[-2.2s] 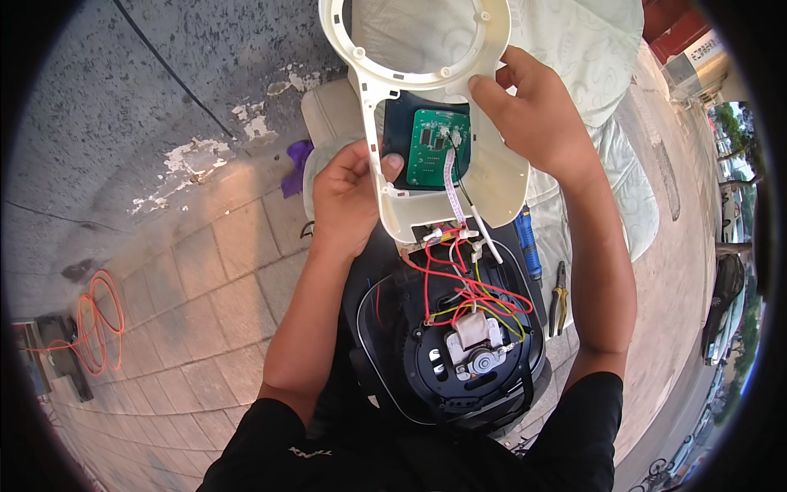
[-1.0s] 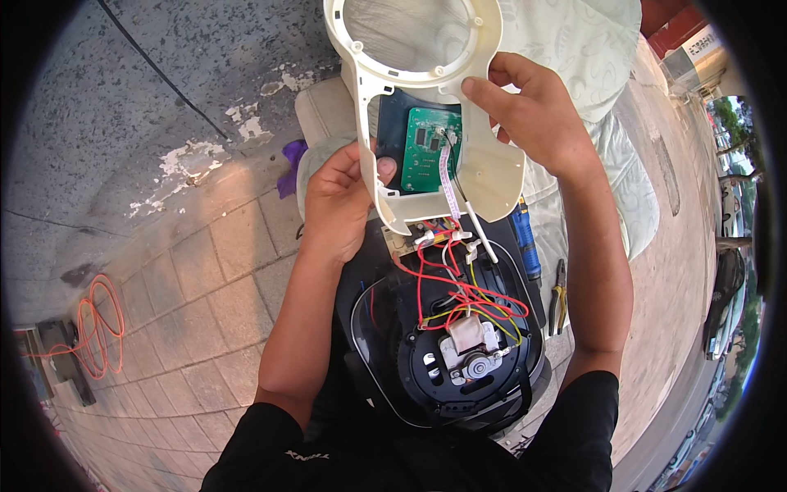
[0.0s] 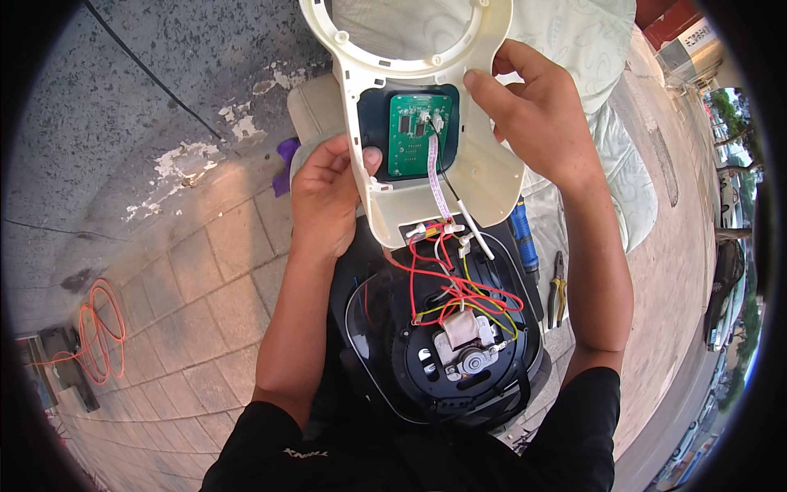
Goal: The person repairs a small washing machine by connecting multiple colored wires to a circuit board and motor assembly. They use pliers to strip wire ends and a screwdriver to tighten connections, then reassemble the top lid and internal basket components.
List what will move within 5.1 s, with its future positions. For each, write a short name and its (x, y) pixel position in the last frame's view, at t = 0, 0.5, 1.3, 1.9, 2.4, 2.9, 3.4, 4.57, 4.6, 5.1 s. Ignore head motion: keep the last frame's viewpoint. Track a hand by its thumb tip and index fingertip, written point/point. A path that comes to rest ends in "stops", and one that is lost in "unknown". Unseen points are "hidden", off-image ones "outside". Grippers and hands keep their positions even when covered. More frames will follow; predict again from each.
cream plastic housing frame: (413, 79) (415, 79) (415, 83) (431, 107) (432, 117) (440, 127) (448, 132) (436, 117) (437, 116) (426, 137)
green circuit board on dark panel: (414, 134) (415, 134) (414, 138) (411, 146) (413, 149) (427, 148) (435, 144) (427, 149) (427, 148) (415, 167)
left hand: (373, 153)/(368, 140) (374, 156)/(368, 138) (371, 162)/(364, 139) (370, 157)/(357, 136) (384, 154)/(377, 148) (387, 162)/(384, 140) (389, 165)/(394, 144) (373, 166)/(373, 144) (370, 168)/(369, 145) (365, 234)/(380, 223)
right hand: (475, 80)/(480, 71) (475, 80)/(482, 76) (465, 79)/(468, 73) (491, 70)/(486, 81) (516, 198)/(510, 192) (480, 258)/(481, 234) (476, 256)/(484, 256) (480, 257)/(477, 256) (481, 254)/(477, 252) (492, 256)/(496, 243)

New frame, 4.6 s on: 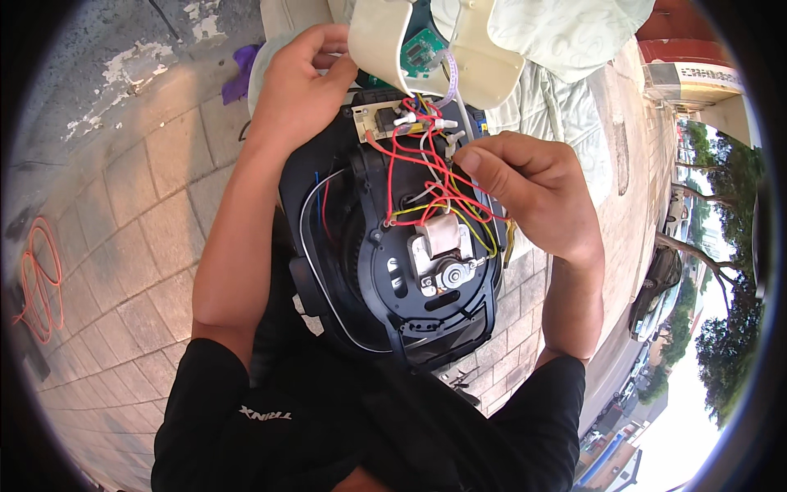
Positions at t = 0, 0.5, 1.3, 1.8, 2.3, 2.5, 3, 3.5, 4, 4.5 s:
bundle of red, yellow and white wires: (433, 182) (435, 183) (430, 191) (424, 192) (422, 195) (420, 194) (421, 195) (440, 190) (447, 191) (449, 193)
left hand: (351, 61)/(355, 39) (342, 119)/(363, 108) (381, 191)/(346, 179) (335, 173)/(304, 164) (352, 167)/(303, 161) (348, 166)/(299, 160) (351, 171)/(301, 161) (393, 190)/(415, 167) (423, 180)/(433, 164) (422, 184)/(437, 171)
right hand: (471, 159)/(462, 160) (484, 162)/(486, 152) (476, 137)/(467, 148) (465, 157)/(464, 159) (456, 154)/(459, 169) (461, 149)/(463, 157) (464, 156)/(460, 162) (461, 159)/(456, 174) (462, 140)/(454, 155) (452, 139)/(447, 159)

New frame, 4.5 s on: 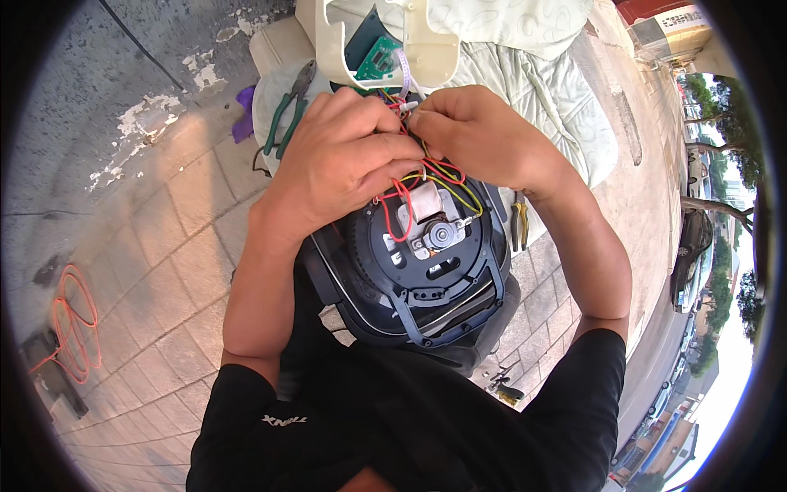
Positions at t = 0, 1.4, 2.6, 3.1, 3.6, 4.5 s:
bundle of red, yellow and white wires: (427, 170) (398, 162) (401, 169) stops
left hand: (403, 167)/(408, 151) (365, 149)/(360, 135) (387, 158)/(379, 146) (386, 159)/(375, 146) (398, 169)/(386, 143) (374, 188)/(383, 181)
right hand: (419, 122)/(423, 143) (414, 112)/(420, 132) (417, 153)/(403, 155) (421, 150)/(405, 159) (411, 145)/(400, 145) (465, 133)/(458, 129)

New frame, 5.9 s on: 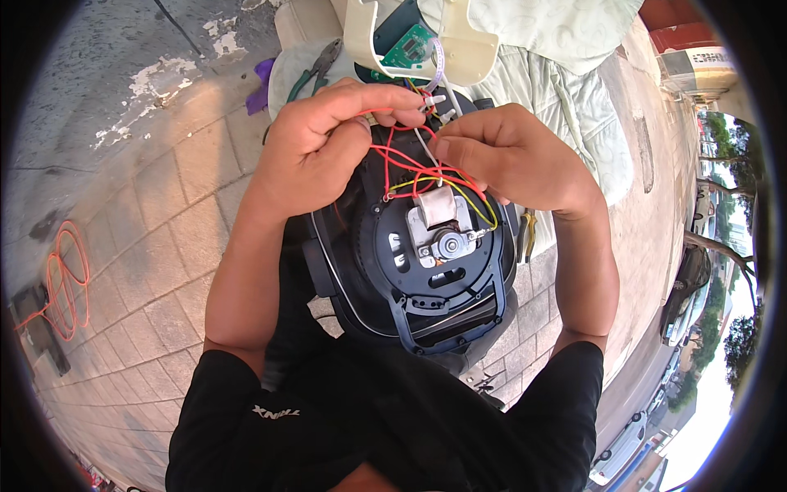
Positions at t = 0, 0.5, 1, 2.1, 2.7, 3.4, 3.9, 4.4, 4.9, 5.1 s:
bundle of red, yellow and white wires: (421, 160) (429, 165) (429, 167) (434, 154) (433, 160) (426, 160) (430, 167) (440, 170) stops
left hand: (358, 124)/(411, 105) (365, 137)/(413, 127) (406, 191)/(431, 153) (422, 163)/(427, 148) (403, 169)/(415, 141) (390, 125)/(394, 147) (422, 137)/(416, 114) (427, 123)/(428, 102) (422, 123)/(426, 104) (420, 126)/(429, 104)
right hand: (446, 156)/(442, 167) (440, 157)/(443, 161) (450, 164)/(450, 121) (463, 172)/(461, 131) (451, 167)/(443, 139) (450, 126)/(441, 122) (445, 108)/(443, 100) (452, 114)/(446, 103) (463, 118)/(452, 94) (462, 123)/(451, 104)

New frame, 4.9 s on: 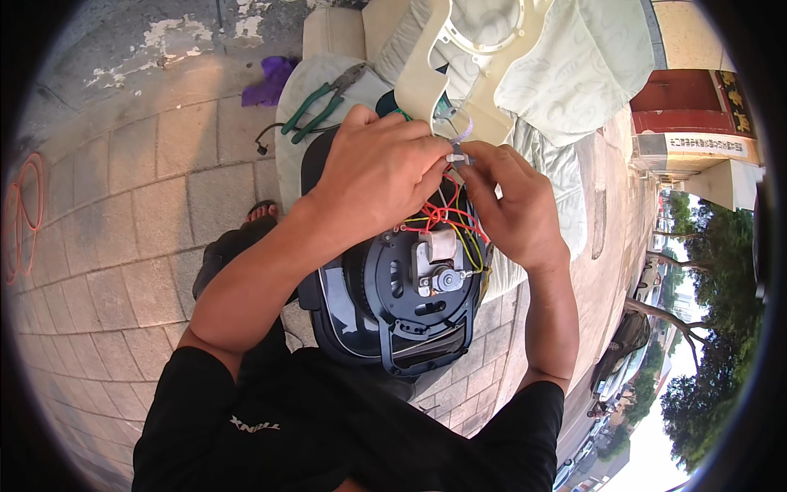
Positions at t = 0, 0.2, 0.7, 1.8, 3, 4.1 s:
bundle of red, yellow and white wires: (443, 212) (443, 211) (442, 212) (438, 208) (417, 190) (442, 206)
yellow-handled pliers: (491, 283) (491, 283) (491, 283) (491, 283) (491, 283) (524, 191)
left hand: (434, 167)/(442, 151) (431, 169)/(444, 152) (430, 170)/(443, 156) (431, 158)/(442, 145) (428, 150)/(427, 132) (432, 159)/(441, 148)
right hand: (472, 172)/(469, 150) (469, 177)/(466, 158) (470, 180)/(468, 166) (452, 172)/(460, 167) (502, 262)/(505, 262) (561, 221)/(556, 196)

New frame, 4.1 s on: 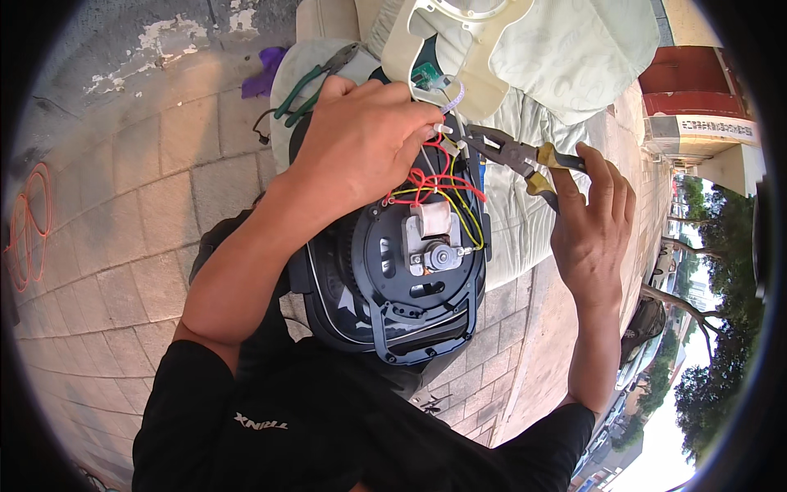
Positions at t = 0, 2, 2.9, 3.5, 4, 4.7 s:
bundle of red, yellow and white wires: (437, 180) (440, 180) (434, 181) (396, 157) (390, 156) (428, 183)
yellow-handled pliers: (524, 159) (516, 147) (522, 236) (491, 251) (493, 255) (500, 258)
left hand: (423, 130)/(433, 118) (423, 131)/(435, 121) (426, 131)/(428, 121) (406, 117)/(405, 104) (403, 116)/(400, 101) (421, 131)/(425, 119)
right hand: (570, 195)/(563, 166) (574, 176)/(559, 151) (520, 272)/(515, 257) (493, 279)/(494, 267) (486, 276)/(493, 272) (470, 145)/(471, 127)

